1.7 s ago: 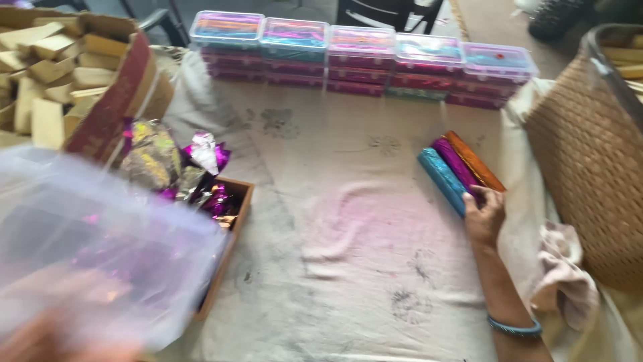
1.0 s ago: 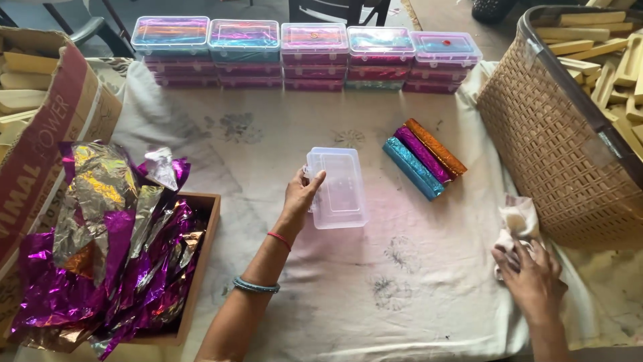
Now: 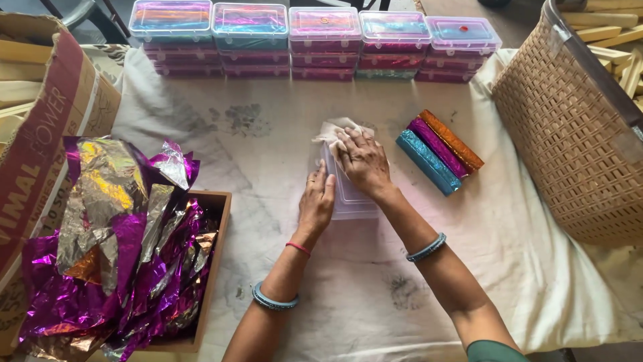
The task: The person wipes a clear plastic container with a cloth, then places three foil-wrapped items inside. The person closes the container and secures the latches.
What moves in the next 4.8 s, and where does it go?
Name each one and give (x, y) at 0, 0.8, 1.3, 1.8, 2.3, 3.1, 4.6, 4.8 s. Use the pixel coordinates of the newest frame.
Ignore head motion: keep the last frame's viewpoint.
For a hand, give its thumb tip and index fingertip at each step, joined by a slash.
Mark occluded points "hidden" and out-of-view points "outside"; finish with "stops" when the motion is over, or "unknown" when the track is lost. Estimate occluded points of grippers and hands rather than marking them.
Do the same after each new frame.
clear plastic container with hinged lid: (349, 186) (352, 196) (361, 187) (358, 189) (349, 175) (378, 189) (371, 183) (374, 183)
pale pink wiping cloth: (342, 139) (339, 144) (348, 187) (364, 141) (390, 179) (362, 189) (385, 184) (411, 167)
left hand: (335, 180)/(323, 162) (332, 174)/(328, 165) (330, 172)/(335, 178) (352, 192)/(329, 161) (332, 176)/(322, 156) (366, 206)/(357, 184) (366, 209)/(354, 178) (365, 213)/(357, 178)
right hand: (338, 152)/(340, 135) (337, 161)/(339, 141) (350, 226)/(346, 208) (367, 149)/(366, 147) (381, 198)/(382, 182) (373, 214)/(370, 206) (381, 199)/(380, 187) (404, 182)/(406, 166)

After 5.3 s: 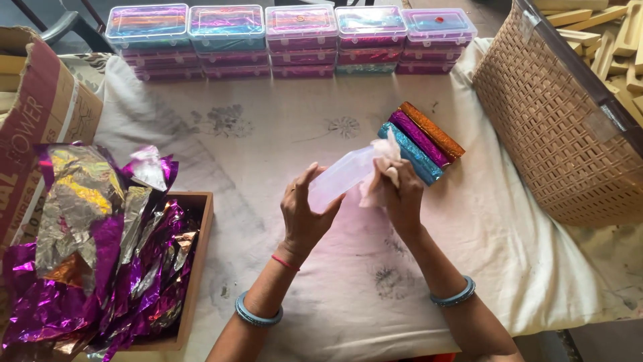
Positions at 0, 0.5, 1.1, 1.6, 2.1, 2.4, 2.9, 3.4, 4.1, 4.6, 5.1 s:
clear plastic container with hinged lid: (344, 178) (356, 185) (377, 177) (377, 190) (369, 174) (354, 172) (354, 182) (362, 183) (328, 185) (326, 191) (332, 198)
pale pink wiping cloth: (384, 163) (384, 164) (357, 190) (396, 162) (418, 161) (374, 160) (368, 151) (385, 153) (382, 193) (385, 191) (320, 150)
left hand: (342, 195)/(316, 163) (360, 202)/(335, 165) (370, 208)/(365, 184) (370, 205)/(361, 177) (351, 197)/(339, 167) (352, 201)/(336, 162) (353, 204)/(337, 166) (354, 205)/(336, 165) (302, 192)/(285, 151) (310, 180)/(292, 158) (302, 173)/(305, 162)
right hand: (382, 176)/(381, 166) (377, 194)/(377, 173) (359, 207)/(368, 186) (420, 168)/(415, 161) (433, 164)/(434, 158) (385, 189)/(385, 180) (364, 191)/(362, 178) (381, 179)/(379, 169) (389, 181)/(380, 177) (395, 169)/(383, 171) (316, 167)/(319, 150)

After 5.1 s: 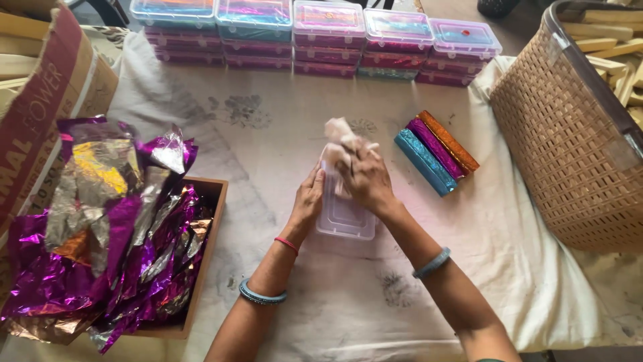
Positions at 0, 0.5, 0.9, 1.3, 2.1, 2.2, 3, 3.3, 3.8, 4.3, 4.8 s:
pale pink wiping cloth: (343, 150) (343, 196) (333, 151) (365, 155) (334, 154) (332, 149) (333, 153) (358, 156) (362, 204) (360, 178) (329, 201)
right hand: (337, 166)/(341, 149) (332, 228)/(330, 208) (326, 161)/(331, 144) (360, 169)/(359, 152) (323, 180)/(322, 159) (321, 167)/(325, 146) (330, 165)/(331, 151) (354, 168)/(354, 157) (355, 229)/(352, 216) (370, 174)/(367, 173) (330, 224)/(326, 210)

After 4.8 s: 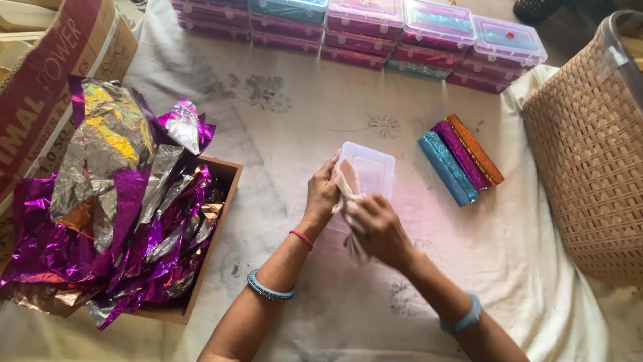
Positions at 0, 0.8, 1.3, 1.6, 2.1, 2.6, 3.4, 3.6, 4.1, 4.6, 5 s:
pale pink wiping cloth: (350, 199) (339, 204) (347, 163) (360, 150) (380, 195) (347, 191) (371, 154) (377, 166) (363, 190) (420, 202) (406, 212)
left hand: (339, 167)/(339, 150) (329, 158)/(342, 154) (324, 153)/(339, 180) (353, 165)/(342, 151) (350, 166)/(341, 150) (332, 156)/(337, 151) (350, 164)/(338, 146) (350, 164)/(340, 146) (347, 163)/(338, 146) (348, 165)/(348, 150) (355, 167)/(346, 150)
right hand: (349, 223)/(346, 209) (333, 240)/(332, 230) (337, 169)/(342, 163) (354, 142)/(364, 142) (368, 195)/(376, 188) (334, 201)/(344, 198) (368, 140)/(380, 143) (373, 154)/(383, 139) (349, 210)/(357, 205) (421, 185)/(419, 189) (401, 189)/(400, 187)

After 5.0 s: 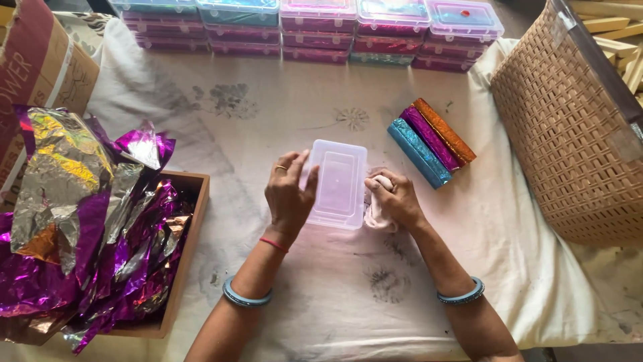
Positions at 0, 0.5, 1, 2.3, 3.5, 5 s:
clear plastic container with hinged lid: (336, 184) (336, 183) (335, 177) (333, 163) (334, 188) (335, 199)
pale pink wiping cloth: (378, 204) (377, 204) (378, 225) (395, 208) (312, 159) (320, 172)
left hand: (317, 167)/(306, 151) (369, 220)/(349, 176) (362, 211)/(337, 165) (265, 155)/(283, 153) (274, 153)/(303, 143) (275, 157)/(313, 150)
right hand: (370, 182)/(369, 180) (367, 182)/(368, 185) (361, 202)/(354, 191) (381, 201)/(382, 180) (312, 193)/(301, 171) (332, 185)/(321, 174)

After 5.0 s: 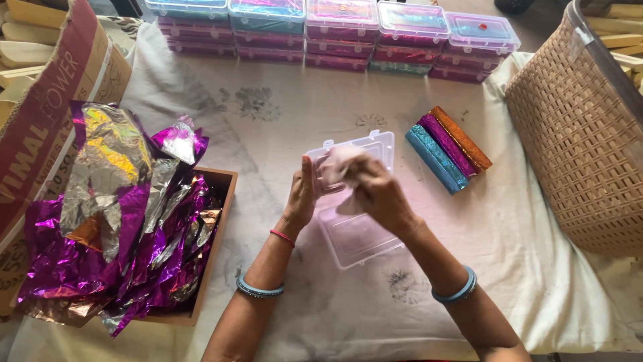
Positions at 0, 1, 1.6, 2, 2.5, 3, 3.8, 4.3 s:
clear plastic container with hinged lid: (358, 201) (362, 199) (364, 199) (363, 195) (362, 196) (363, 198) (359, 200) (347, 185)
pale pink wiping cloth: (345, 174) (343, 185) (338, 181) (338, 164) (342, 170) (334, 171) (376, 155) (320, 188)
left hand: (303, 158)/(337, 153) (306, 157)/(334, 149) (307, 158)/(333, 149) (308, 157)/(335, 163) (310, 161)/(337, 160) (310, 162)/(335, 167) (316, 163)/(339, 155) (289, 154)/(314, 142)
right hand: (355, 187)/(346, 176) (332, 209)/(337, 198) (328, 207)/(319, 193) (326, 182)/(322, 157) (336, 176)/(336, 155) (328, 184)/(320, 159) (373, 161)/(375, 140) (312, 209)/(308, 191)

